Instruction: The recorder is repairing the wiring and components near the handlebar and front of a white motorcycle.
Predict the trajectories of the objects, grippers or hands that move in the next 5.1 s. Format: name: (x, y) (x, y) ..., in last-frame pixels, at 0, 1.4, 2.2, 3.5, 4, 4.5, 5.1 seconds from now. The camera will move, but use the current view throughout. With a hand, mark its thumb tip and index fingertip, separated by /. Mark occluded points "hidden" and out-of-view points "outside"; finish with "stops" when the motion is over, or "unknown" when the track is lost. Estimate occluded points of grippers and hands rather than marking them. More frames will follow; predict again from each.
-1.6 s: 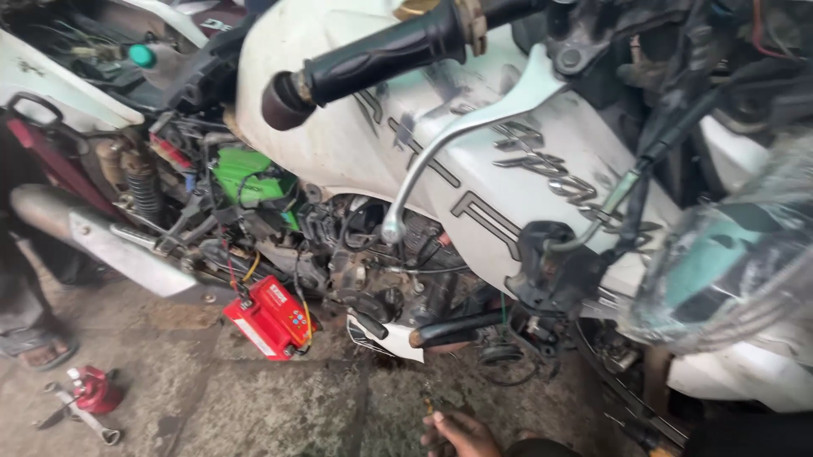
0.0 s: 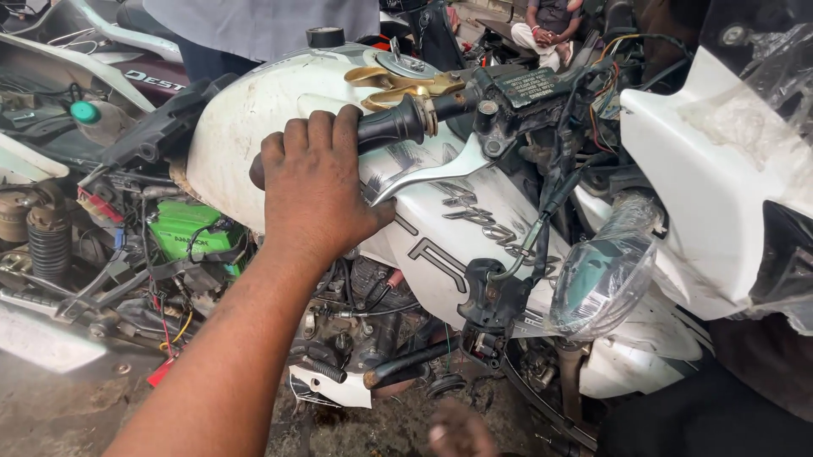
black handlebar switch housing with red button: (489, 311) (514, 329) (474, 313) (470, 342) (496, 294) (492, 310) (484, 347)
left hand: (386, 213)/(344, 109) (386, 215)/(335, 102) (389, 221)/(341, 106) (386, 219)/(336, 110) (392, 205)/(337, 92) (390, 219)/(343, 104) (390, 219)/(343, 110)
right hand: (442, 420)/(453, 394) (563, 383)/(537, 348) (480, 325)/(514, 273) (527, 337)/(461, 279) (512, 317)/(494, 296) unknown

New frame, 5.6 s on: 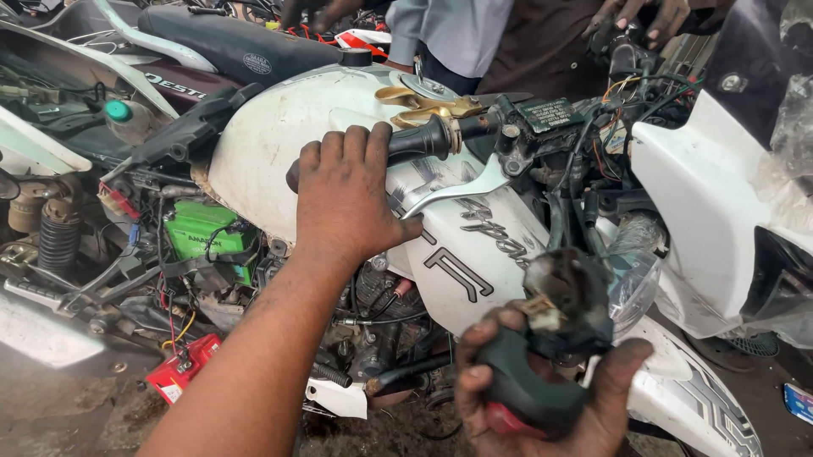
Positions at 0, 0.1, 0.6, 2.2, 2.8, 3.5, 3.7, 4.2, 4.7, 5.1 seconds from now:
black handlebar switch housing with red button: (549, 343) (574, 351) (482, 328) hidden (499, 341) (563, 290) (542, 349) (473, 336) (455, 335) (466, 346)
left hand: (411, 228)/(376, 126) (412, 228)/(375, 126) (410, 229)/(373, 127) (418, 243)/(386, 140) (475, 374)/(459, 317) (645, 358)/(548, 271) (587, 428)/(542, 270) (480, 374)/(474, 263) (454, 347)/(443, 280) (435, 346)/(438, 289)
right hand: (643, 349)/(527, 302) (666, 364)/(545, 306) (517, 348)/(483, 288) unknown

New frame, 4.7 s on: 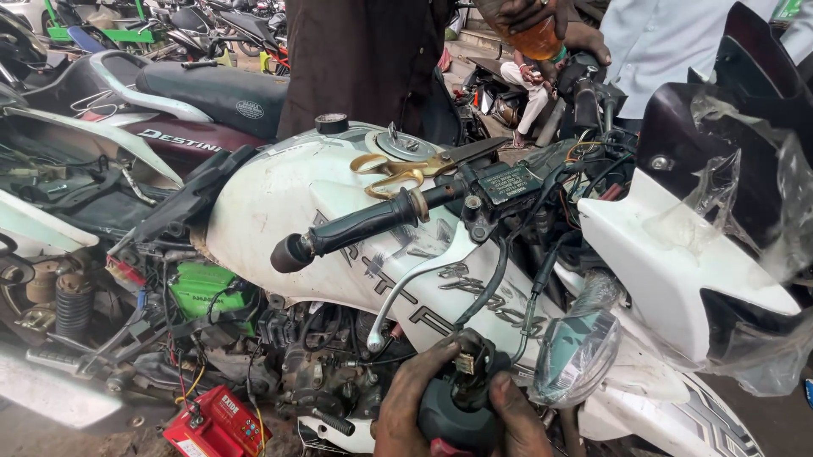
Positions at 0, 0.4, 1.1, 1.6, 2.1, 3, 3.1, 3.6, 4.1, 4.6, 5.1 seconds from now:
black handlebar switch housing with red button: (462, 394) (476, 399) (491, 382) (504, 391) (502, 390) (500, 373) (498, 385) (501, 389) (495, 388) (490, 399) (481, 386)
left hand: (457, 418)/(445, 344) (443, 408)/(443, 349) (405, 251)/(368, 235) (404, 252)/(375, 237) (400, 254)/(387, 227) (471, 388)/(458, 314) (501, 446)/(478, 370) (490, 448)/(485, 388) (476, 433)/(477, 380) (450, 440)/(464, 395) (441, 418)/(449, 370)
right hand: (506, 371)/(474, 352) (516, 385)/(493, 359) (529, 398)/(529, 377) (514, 430)/(498, 408) outside/(491, 418) (490, 415)/(519, 358) (503, 423)/(526, 361) (505, 428)/(520, 367) (509, 433)/(527, 369) (506, 421)/(512, 366) (509, 415)/(497, 365)

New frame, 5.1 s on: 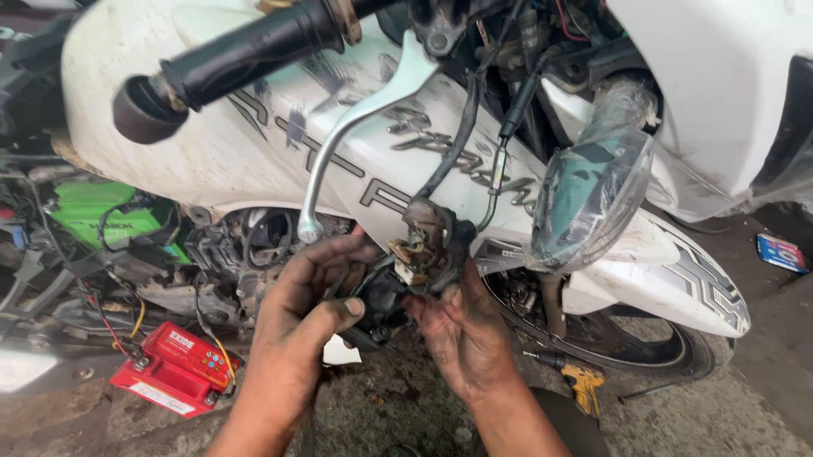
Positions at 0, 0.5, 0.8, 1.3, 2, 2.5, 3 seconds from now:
black handlebar switch housing with red button: (413, 267) (428, 271) (431, 269) (455, 271) (453, 268) (445, 266) (433, 265)
left hand: (357, 317)/(367, 254) (338, 298)/(360, 246) (400, 301)/(386, 240) (434, 251)/(417, 257) (445, 261)/(435, 247) (434, 267)/(436, 250) (441, 284)/(421, 267)
right hand: (450, 298)/(439, 238) (475, 284)/(432, 245) (479, 284)/(444, 244) (473, 293)/(431, 268) (471, 294)/(438, 269) (470, 290)/(429, 273) (466, 287)/(426, 269)

